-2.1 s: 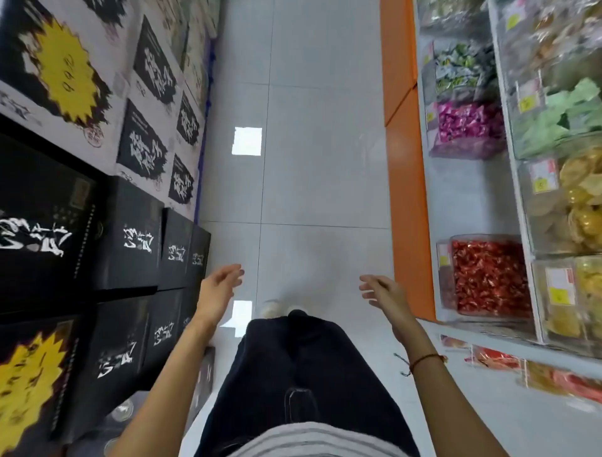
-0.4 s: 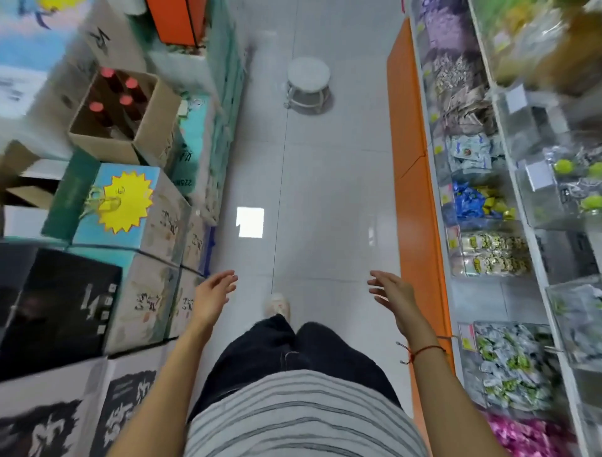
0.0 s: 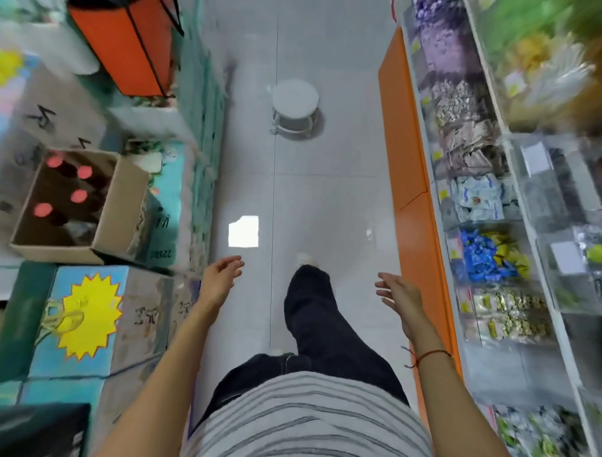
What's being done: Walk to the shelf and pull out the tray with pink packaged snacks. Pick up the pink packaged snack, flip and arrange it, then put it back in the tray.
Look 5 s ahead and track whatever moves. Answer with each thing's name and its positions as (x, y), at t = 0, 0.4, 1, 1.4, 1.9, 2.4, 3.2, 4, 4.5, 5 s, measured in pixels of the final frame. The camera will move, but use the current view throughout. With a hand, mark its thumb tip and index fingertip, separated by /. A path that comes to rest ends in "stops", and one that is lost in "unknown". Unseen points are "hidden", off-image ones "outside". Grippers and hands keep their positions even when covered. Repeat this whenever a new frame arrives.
clear plastic tray of pink snacks: (448, 52) (448, 52) (448, 52) (448, 52) (448, 52) (440, 52) (439, 54) (425, 53) stops
left hand: (237, 261)/(241, 257) (253, 147)/(255, 149) (301, 3)/(303, 5) outside outside (424, 34)/(429, 34) (432, 29)/(431, 32) (424, 28)/(419, 31) (419, 32)/(427, 22) (416, 33)/(421, 30)
right hand: (384, 277)/(377, 276) (374, 144)/(370, 146) (402, 46)/(397, 48) outside (445, 4)/outside (437, 77)/(443, 82) (445, 73)/(453, 72) (435, 70)/(439, 73) (412, 58)/(426, 66) (412, 34)/(421, 35)

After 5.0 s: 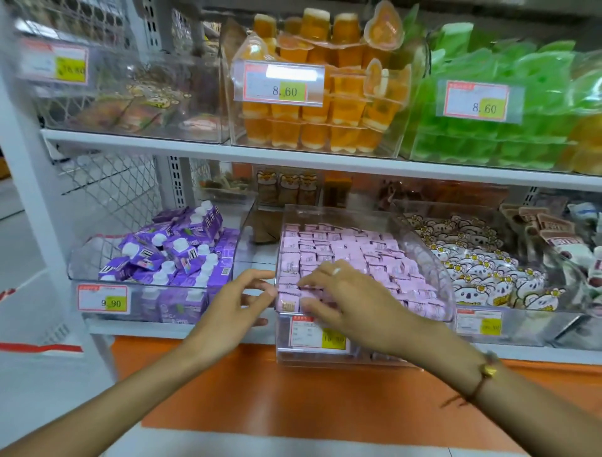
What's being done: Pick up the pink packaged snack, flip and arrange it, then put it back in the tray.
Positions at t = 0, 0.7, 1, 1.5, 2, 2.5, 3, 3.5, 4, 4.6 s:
pink snack packet: (289, 302) (294, 267) (321, 243) (325, 247) (322, 253) (307, 263) (296, 298) (292, 300) (282, 298) (282, 298)
pink snack packet: hidden hidden hidden hidden hidden hidden hidden hidden (285, 282) (298, 234)
left hand: (275, 288)/(280, 273) (284, 286)/(272, 251) (307, 276)/(305, 235) (274, 234)/(307, 261) (319, 276)/(318, 234) (311, 279)/(305, 234) (298, 302)/(297, 272) (294, 298)/(294, 285) (288, 285)/(282, 260) (280, 274)/(267, 240)
right hand: (297, 297)/(296, 277) (309, 234)/(303, 236) (358, 217)/(347, 226) (335, 229)/(323, 242) (313, 252)/(310, 223) (301, 303)/(303, 291) (307, 303)/(304, 285) (307, 296)/(303, 288) (280, 285)/(281, 278) (319, 199)/(312, 204)

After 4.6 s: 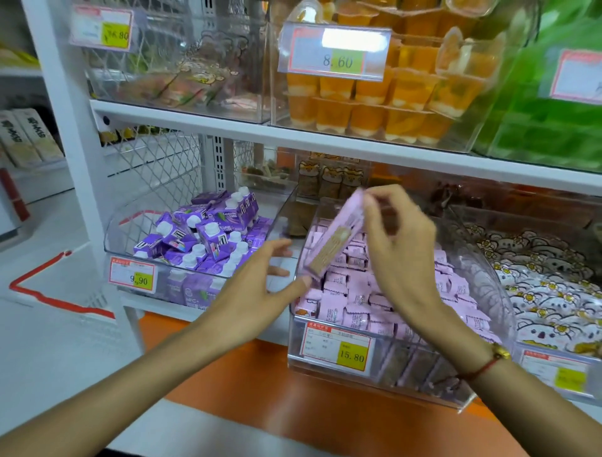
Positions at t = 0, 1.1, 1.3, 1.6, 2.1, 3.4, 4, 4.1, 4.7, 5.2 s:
pink snack packet: (335, 236) (312, 243) (306, 250) (315, 271) (309, 294) stops
pink snack packet: hidden hidden hidden hidden (310, 282) (348, 243) (308, 244) (312, 248) (320, 241) (311, 276)
left hand: (309, 278)/(299, 237) (312, 251)/(309, 211) (310, 254)/(313, 217) (321, 280)/(329, 250) (306, 285)/(303, 263) (303, 286)/(327, 218) (314, 247)/(307, 241) (319, 249)/(313, 239) (299, 268)/(306, 248) (301, 268)/(310, 248)
right hand: (365, 196)/(356, 201) (305, 268)/(323, 244) (302, 276)/(315, 253) (318, 286)/(318, 261) (320, 279)/(302, 278) (382, 229)/(365, 230) (324, 256)/(322, 213) (316, 264)/(310, 226) (313, 250)/(334, 215) (307, 266)/(318, 270)

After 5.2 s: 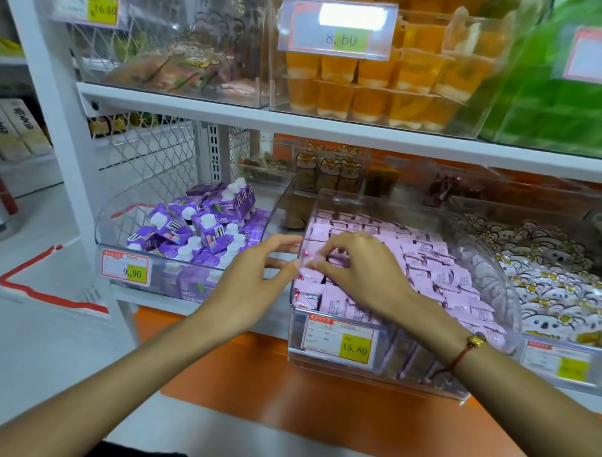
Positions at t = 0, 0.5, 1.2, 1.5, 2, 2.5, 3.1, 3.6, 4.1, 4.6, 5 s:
pink snack packet: hidden hidden (316, 244) (350, 207) (335, 212) (339, 213) (322, 224) (320, 232) (321, 244) (310, 260) (304, 264)
left hand: (302, 259)/(311, 238) (314, 272)/(322, 253) (305, 249)/(308, 238) (320, 238)/(309, 180) (328, 232)/(322, 201) (308, 202)/(309, 192) (328, 212)/(335, 198) (327, 210)/(335, 201) (328, 232)/(334, 227) (307, 256)/(311, 237) (310, 218)/(317, 203)
right hand: (307, 257)/(319, 261) (348, 239)/(337, 236) (320, 226)/(322, 226) (381, 180)/(382, 181) (375, 196)/(365, 202) (345, 223)/(358, 211) (332, 262)/(322, 252) (339, 257)/(330, 249) (338, 258)/(331, 251) (319, 262)/(308, 243) (333, 247)/(319, 238)

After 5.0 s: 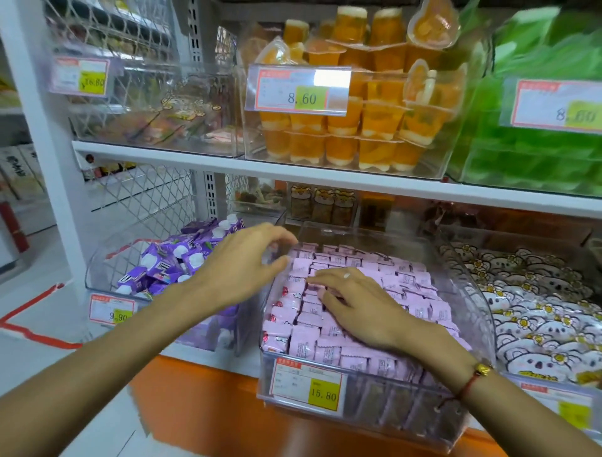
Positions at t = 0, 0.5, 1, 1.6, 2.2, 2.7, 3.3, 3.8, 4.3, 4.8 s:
pink snack packet: (294, 285) (295, 286) (296, 256) (308, 250) (316, 242) (321, 234) (294, 263) (291, 288) stops
pink snack packet: hidden hidden hidden hidden hidden hidden hidden hidden (298, 270) (299, 249)
left hand: (289, 259)/(297, 243) (306, 276)/(311, 267) (295, 227)/(299, 229) (278, 218)/(285, 215) (310, 251)/(301, 242) (320, 238)/(321, 190) (300, 259)/(303, 244) (290, 246)/(299, 235) (306, 268)/(311, 261) (304, 220)/(303, 220)
right hand: (315, 287)/(303, 276) (320, 286)/(309, 267) (318, 287)/(303, 278) (319, 253)/(317, 238) (346, 220)/(326, 234) (318, 240)/(331, 223) (321, 288)/(321, 269) (300, 280)/(294, 271) (307, 286)/(301, 266) (307, 289)/(298, 274)

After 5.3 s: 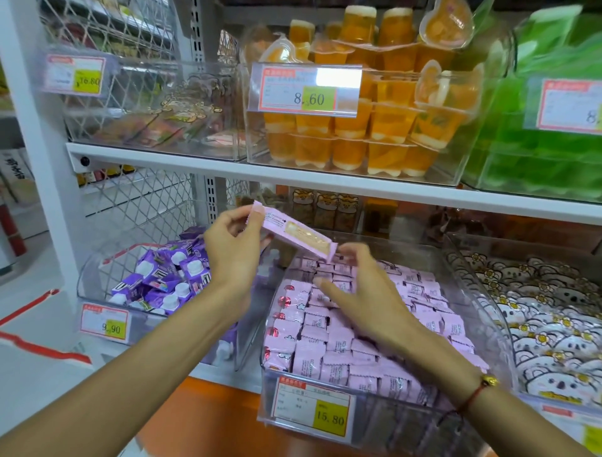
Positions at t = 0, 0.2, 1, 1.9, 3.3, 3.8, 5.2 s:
pink snack packet: (294, 232) (318, 245) (341, 237) (297, 242) (297, 284) (297, 284) hidden
pink snack packet: hidden hidden hidden hidden (306, 273) (308, 252) (303, 262)
left hand: (258, 206)/(259, 206) (281, 219)/(284, 221) (328, 256)/(310, 241) (307, 250)/(303, 220) (285, 282)/(290, 267) (287, 281)/(292, 268) (292, 264)/(299, 245)
right hand: (313, 277)/(330, 243) (322, 261)/(331, 223) (360, 226)/(359, 223) (320, 288)/(326, 255) (306, 271)/(307, 272) (313, 228)/(314, 234) (305, 280)/(309, 247)

